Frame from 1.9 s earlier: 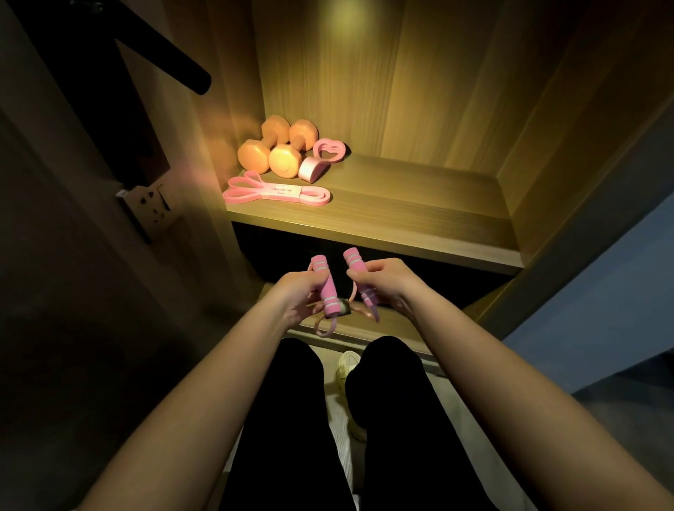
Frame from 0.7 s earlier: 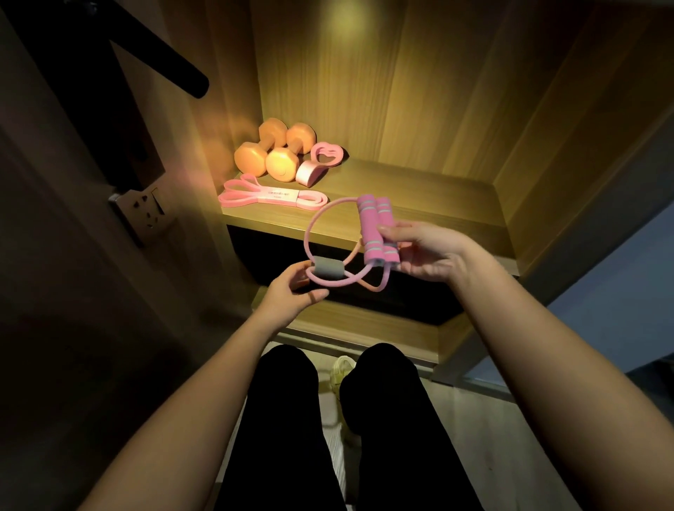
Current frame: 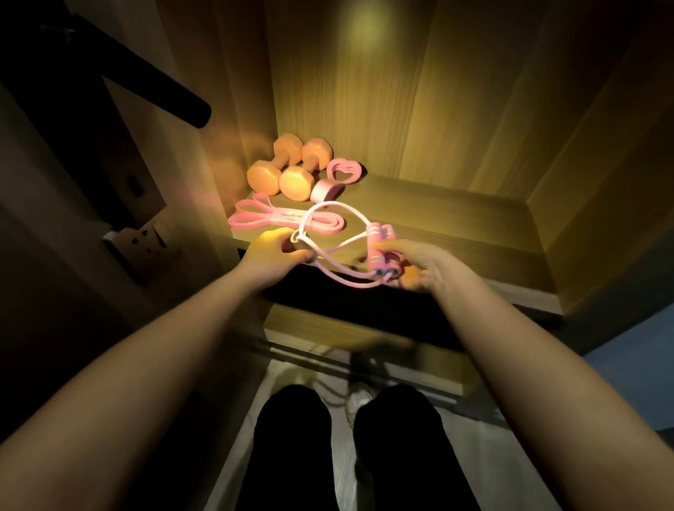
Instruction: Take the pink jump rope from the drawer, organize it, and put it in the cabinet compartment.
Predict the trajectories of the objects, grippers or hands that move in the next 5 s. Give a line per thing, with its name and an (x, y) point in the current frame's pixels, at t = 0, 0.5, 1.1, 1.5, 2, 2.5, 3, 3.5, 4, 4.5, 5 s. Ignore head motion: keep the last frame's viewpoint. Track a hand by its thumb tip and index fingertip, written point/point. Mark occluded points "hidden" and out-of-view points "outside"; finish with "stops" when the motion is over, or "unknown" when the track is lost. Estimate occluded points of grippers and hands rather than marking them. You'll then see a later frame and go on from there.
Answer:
pink jump rope: (354, 247) (294, 205) (281, 212) (281, 209) (282, 210) (287, 207) (276, 197) stops
left hand: (314, 253)/(311, 244) (264, 194)/(254, 190) (242, 196)/(239, 182) (251, 175)/(246, 165) (287, 201)/(258, 183) (290, 199)/(259, 185) (315, 243)/(312, 212) (303, 239)/(306, 215) (311, 244)/(311, 217) (323, 263)/(309, 234) (421, 214)/(387, 198)
right hand: (369, 250)/(371, 253) (304, 208)/(309, 209) (294, 210)/(306, 210) (302, 218)/(300, 201) (298, 221)/(293, 205) (311, 229)/(311, 201) (340, 247)/(348, 221) (330, 242)/(334, 221) (335, 247)/(340, 222) (354, 265)/(361, 237) (433, 229)/(437, 206)

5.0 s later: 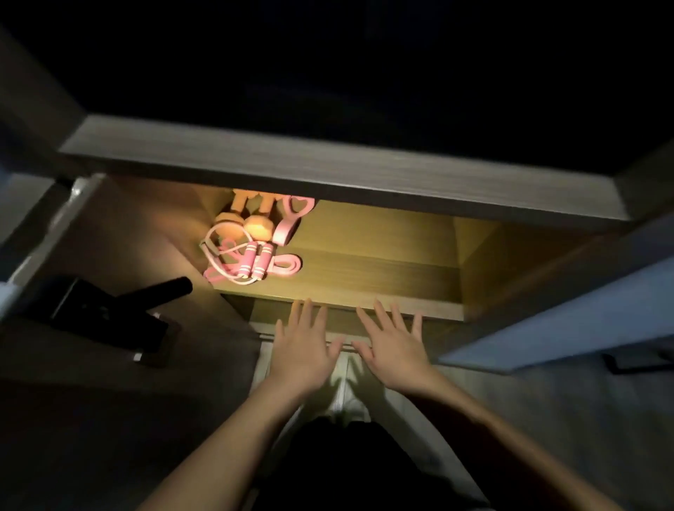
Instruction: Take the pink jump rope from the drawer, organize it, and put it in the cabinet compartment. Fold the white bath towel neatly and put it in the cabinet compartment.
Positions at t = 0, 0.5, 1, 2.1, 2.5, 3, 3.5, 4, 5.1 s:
left hand: (343, 328)/(324, 300) (482, 355)/(471, 315) outside outside outside outside outside outside outside
right hand: (352, 334)/(358, 301) (497, 370)/(516, 345) outside outside outside outside outside outside outside

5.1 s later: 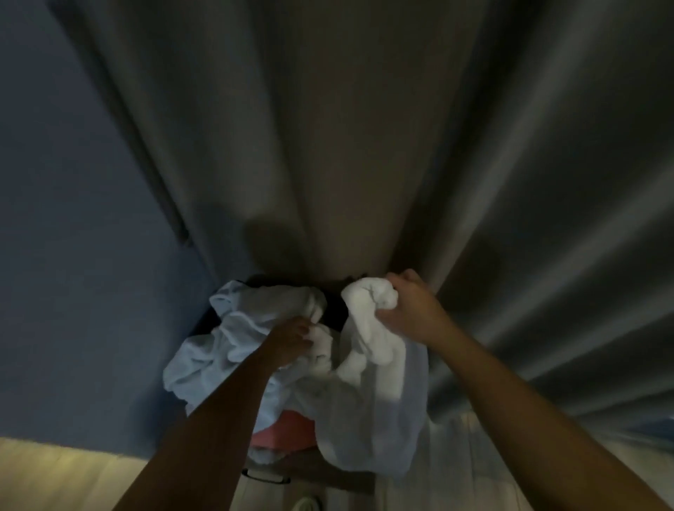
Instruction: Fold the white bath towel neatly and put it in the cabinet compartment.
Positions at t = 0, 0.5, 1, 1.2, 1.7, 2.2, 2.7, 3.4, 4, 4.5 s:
white bath towel: (366, 379) (375, 373) (368, 386) (360, 370) (375, 319) (407, 313) (489, 442) outside outside outside
right hand: (378, 313)/(379, 292) (391, 319)/(394, 305) (388, 337)/(392, 322) (396, 332)/(401, 317) (413, 283)/(417, 262) (483, 222)/(495, 204) outside unknown

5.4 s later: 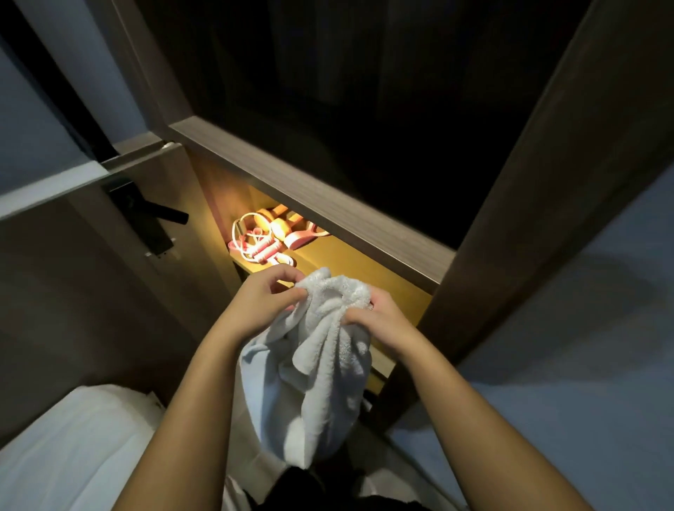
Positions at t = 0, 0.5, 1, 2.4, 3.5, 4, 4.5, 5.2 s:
white bath towel: (307, 363) (260, 328) (207, 401) (193, 474) (209, 457) (187, 455) (188, 442) (188, 428)
left hand: (306, 288)/(309, 285) (266, 268)/(268, 267) (208, 330)/(213, 324) (197, 389)/(193, 385) (183, 336)/(188, 331) (196, 402)/(219, 376) (181, 326)/(184, 322) (184, 326)/(189, 323)
right hand: (339, 319)/(332, 295) (293, 293)/(288, 276) (245, 371)/(242, 357) (239, 428)/(240, 428) (261, 423)/(258, 427) (218, 387)/(215, 393) (250, 386)/(247, 389) (200, 376)/(201, 370)

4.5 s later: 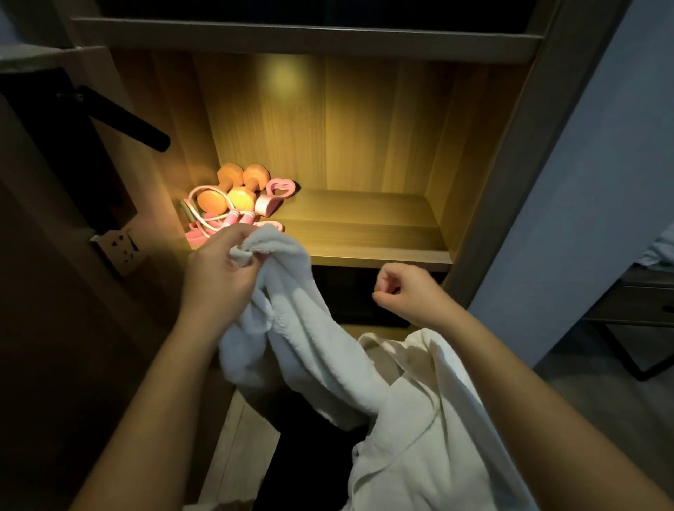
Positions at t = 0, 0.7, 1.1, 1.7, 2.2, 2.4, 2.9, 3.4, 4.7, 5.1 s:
white bath towel: (374, 390) (349, 385) (365, 377) (377, 381) (375, 389) (374, 385) (390, 386) (378, 373) (392, 377) (388, 351)
left hand: (261, 251)/(268, 237) (258, 260)/(273, 240) (289, 277)/(280, 242) (322, 268)/(290, 277) (342, 279)/(315, 291) (316, 276)/(317, 285) (352, 279)/(355, 291) (325, 284)/(325, 256) (306, 260)/(305, 261) (371, 289)/(360, 261)
right hand: (379, 297)/(382, 298) (315, 317)/(309, 313) (360, 271)/(363, 291) (347, 275)/(359, 294) (333, 298)/(319, 297) (338, 286)/(337, 295) (368, 284)/(365, 271) (381, 270)/(377, 283) (407, 271)/(390, 261) (409, 263)/(392, 267)

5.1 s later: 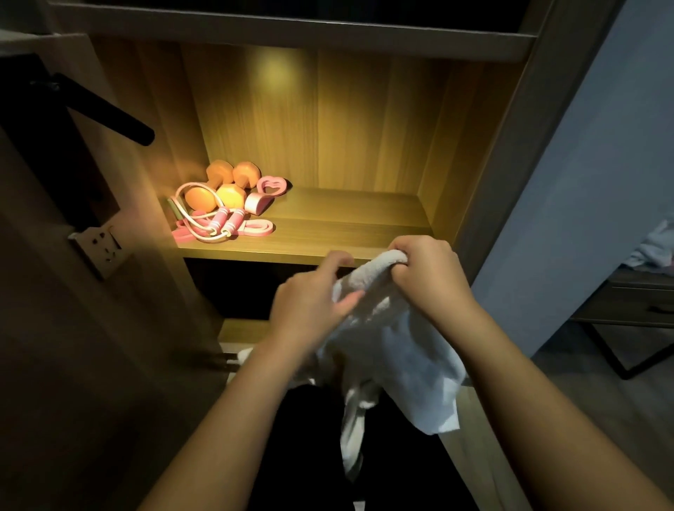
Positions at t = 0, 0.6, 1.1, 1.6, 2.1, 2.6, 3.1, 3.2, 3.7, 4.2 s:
white bath towel: (379, 353) (344, 326) (342, 323) (324, 316) (339, 235) outside (364, 353) (359, 372) (335, 401) (327, 397)
left hand: (362, 290)/(351, 261) (299, 248)/(297, 257) (270, 242)/(270, 249) (304, 212)/(299, 222) outside/(335, 25) unknown
right hand: (401, 263)/(384, 267) (418, 276)/(411, 261) (441, 282)/(434, 278) (398, 269)/(369, 270) (426, 57)/(418, 46) unknown

